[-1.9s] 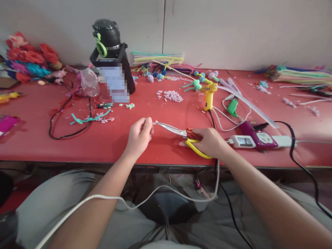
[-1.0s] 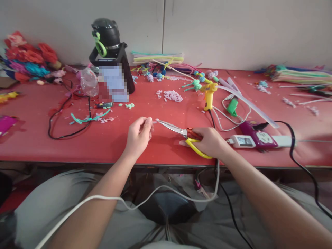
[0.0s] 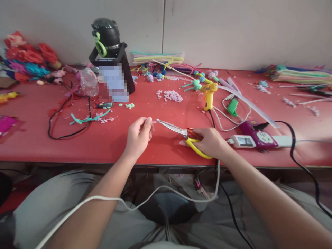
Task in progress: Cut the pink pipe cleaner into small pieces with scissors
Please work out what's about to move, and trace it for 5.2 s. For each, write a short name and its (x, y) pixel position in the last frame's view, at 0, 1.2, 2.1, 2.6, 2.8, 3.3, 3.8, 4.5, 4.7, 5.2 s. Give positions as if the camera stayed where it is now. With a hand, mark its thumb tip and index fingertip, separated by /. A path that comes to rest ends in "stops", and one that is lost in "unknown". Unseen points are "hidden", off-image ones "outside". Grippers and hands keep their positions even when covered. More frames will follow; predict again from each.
yellow-handled scissors: (186, 133) (186, 134) (186, 133) (186, 134) (186, 134) (185, 134) (182, 131) (183, 131) (182, 131) (190, 121)
short pink pipe cleaner piece: (155, 122) (154, 122) (154, 122) (147, 124) (145, 125) (139, 123) stops
short pink pipe cleaner piece: hidden hidden hidden hidden hidden hidden hidden (165, 95) (166, 94) (163, 115)
left hand: (152, 118)/(152, 129) (152, 118)/(152, 130) (152, 118)/(151, 130) (148, 121)/(145, 130) (146, 123)/(139, 133) (145, 123)/(143, 115) (157, 98)/(159, 97) (167, 101)/(165, 99) (167, 97)/(165, 97) (162, 115)/(157, 117)
right hand: (180, 143)/(201, 142) (179, 143)/(201, 142) (180, 143)/(201, 142) (180, 143)/(201, 142) (180, 142)/(201, 142) (180, 142)/(199, 141) (179, 138)/(193, 140) (179, 137)/(193, 140) (181, 138)/(193, 140) (181, 130)/(193, 135)

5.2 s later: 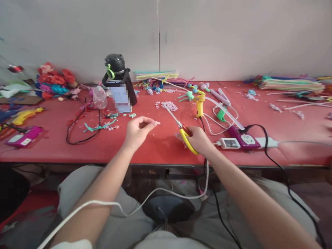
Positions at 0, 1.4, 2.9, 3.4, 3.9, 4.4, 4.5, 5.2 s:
short pink pipe cleaner piece: (158, 123) (166, 134) (156, 119) stops
left hand: (157, 123)/(153, 125) (166, 135)/(163, 137) (153, 118)/(152, 121) (154, 118)/(152, 121) (154, 118)/(152, 121) (153, 118)/(152, 122) stops
right hand: (173, 134)/(184, 139) (166, 135)/(176, 134) (173, 138)/(192, 140) stops

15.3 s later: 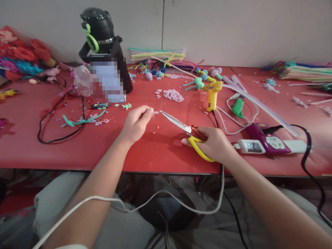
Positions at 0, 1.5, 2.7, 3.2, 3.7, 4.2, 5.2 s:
short pink pipe cleaner piece: (156, 113) (156, 112) (156, 113) (156, 113) (155, 113) (156, 113) (138, 127)
left hand: (152, 110)/(151, 120) (153, 110)/(151, 120) (153, 110)/(151, 119) (153, 109)/(150, 119) (151, 109)/(148, 120) (153, 109)/(150, 120) (136, 108)/(132, 118)

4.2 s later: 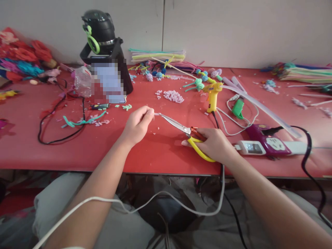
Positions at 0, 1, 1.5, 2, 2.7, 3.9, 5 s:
yellow-handled scissors: (190, 132) (189, 130) (186, 131) (185, 131) (186, 131) (189, 118) (185, 117)
short pink pipe cleaner piece: (157, 114) (138, 128) stops
short pink pipe cleaner piece: hidden (159, 93) (159, 93) (159, 91) (152, 109) (180, 131) (175, 137)
left hand: (154, 111)/(150, 121) (137, 109)/(133, 118) (157, 95)/(158, 93) (158, 93)/(158, 93) (153, 108)/(150, 103) (168, 131)/(164, 131) (170, 138)/(171, 140)
right hand: (181, 143)/(203, 144) (180, 140)/(202, 143) (184, 137)/(198, 143) (184, 138)/(198, 142) (184, 139)/(197, 143) (174, 130)/(188, 129) (169, 129)/(184, 130)

